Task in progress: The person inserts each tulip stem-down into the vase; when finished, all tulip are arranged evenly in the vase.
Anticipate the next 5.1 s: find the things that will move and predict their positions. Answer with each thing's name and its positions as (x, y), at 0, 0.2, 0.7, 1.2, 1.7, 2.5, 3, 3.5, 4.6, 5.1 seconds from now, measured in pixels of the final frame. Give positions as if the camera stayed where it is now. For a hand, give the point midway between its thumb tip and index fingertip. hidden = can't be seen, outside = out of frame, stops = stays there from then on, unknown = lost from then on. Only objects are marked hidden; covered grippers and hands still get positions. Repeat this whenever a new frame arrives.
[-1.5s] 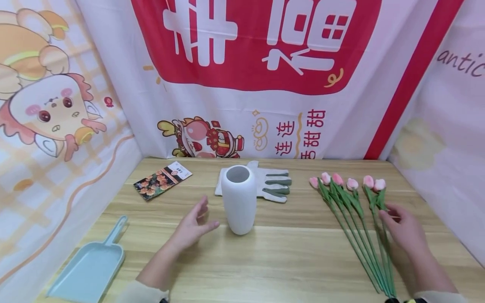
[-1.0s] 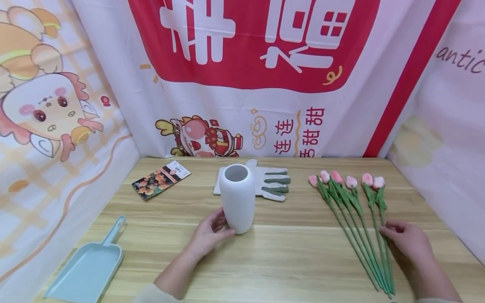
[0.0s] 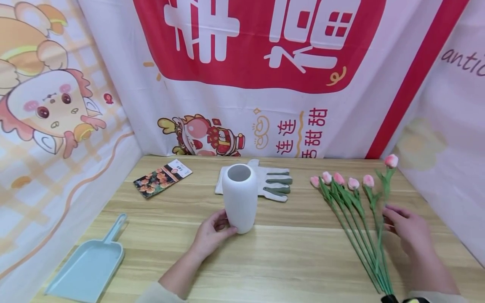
pink tulip with green stem: (382, 210) (372, 201) (349, 178) (330, 158) (321, 145) (290, 134) (260, 134) (242, 151) stops
right hand: (376, 206) (365, 197) (340, 179) (322, 161) (309, 145) (266, 156) (250, 161) (245, 164) (339, 186) (366, 206)

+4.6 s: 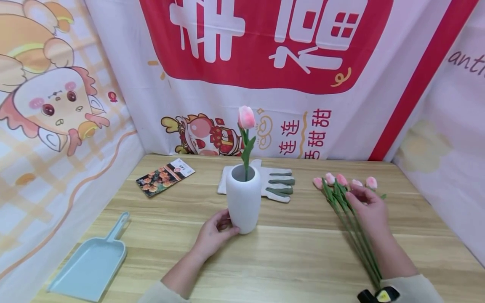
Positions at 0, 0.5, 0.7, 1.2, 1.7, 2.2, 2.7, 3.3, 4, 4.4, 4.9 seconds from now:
pink tulip with green stem: (376, 198) (376, 198) (376, 198) (382, 226) (382, 226) (384, 223) (378, 204) (340, 185) (321, 172) (321, 166) (320, 165)
right hand: (343, 188) (369, 208) (372, 213) (373, 221) (375, 222) (378, 218) (368, 200) (334, 177) (314, 170) (315, 165) (318, 160)

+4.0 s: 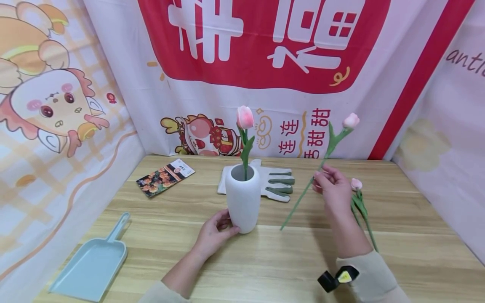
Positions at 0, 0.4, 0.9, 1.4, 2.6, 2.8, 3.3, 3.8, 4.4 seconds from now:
pink tulip with green stem: (319, 170) (318, 165) (318, 163) (318, 157) (256, 136) (245, 133) (228, 152) stops
right hand: (313, 169) (313, 164) (317, 159) (313, 153) (250, 157) (244, 161) (242, 163) (267, 165) (338, 184)

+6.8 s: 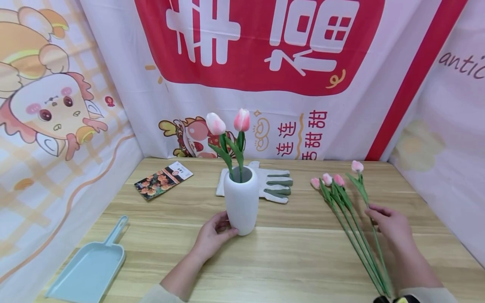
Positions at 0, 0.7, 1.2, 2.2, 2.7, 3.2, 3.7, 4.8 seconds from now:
pale pink tulip with green stem: (370, 212) (344, 201) (336, 188) (340, 164) (341, 156) (341, 143) (317, 140) (266, 138)
right hand: (361, 207) (341, 190) (332, 184) (332, 164) (336, 153) (334, 139) (306, 141) (252, 161)

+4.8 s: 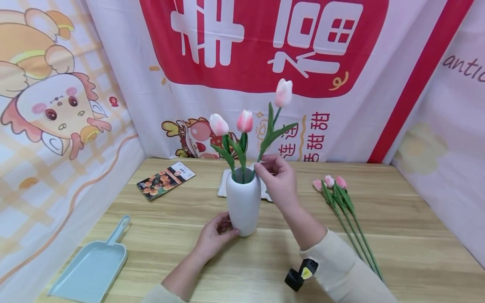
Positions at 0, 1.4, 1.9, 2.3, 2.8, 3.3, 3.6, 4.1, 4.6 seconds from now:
pale pink tulip with green stem: (268, 139) (254, 156) stops
deeper pink tulip with green stem: (356, 222) (356, 222) (356, 222) (356, 222) (356, 222) (358, 224) (360, 223) (367, 217) (356, 206)
right hand: (254, 162) (292, 171) (335, 190) (350, 207) (352, 219) (353, 222) (355, 220) (356, 208) (353, 197)

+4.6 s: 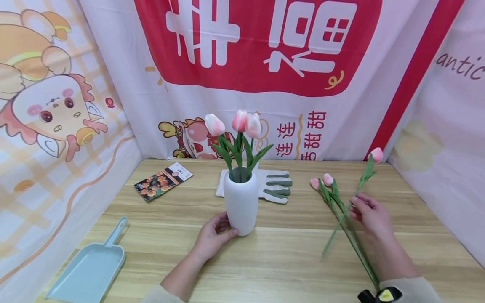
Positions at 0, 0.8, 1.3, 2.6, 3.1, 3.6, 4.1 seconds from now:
deeper pink tulip with green stem: (352, 203) (342, 185) (339, 169) (315, 141) (270, 135) (236, 138) (230, 160)
right hand: (349, 195) (337, 183) (334, 168) (287, 154) (253, 163) (238, 168) (240, 168)

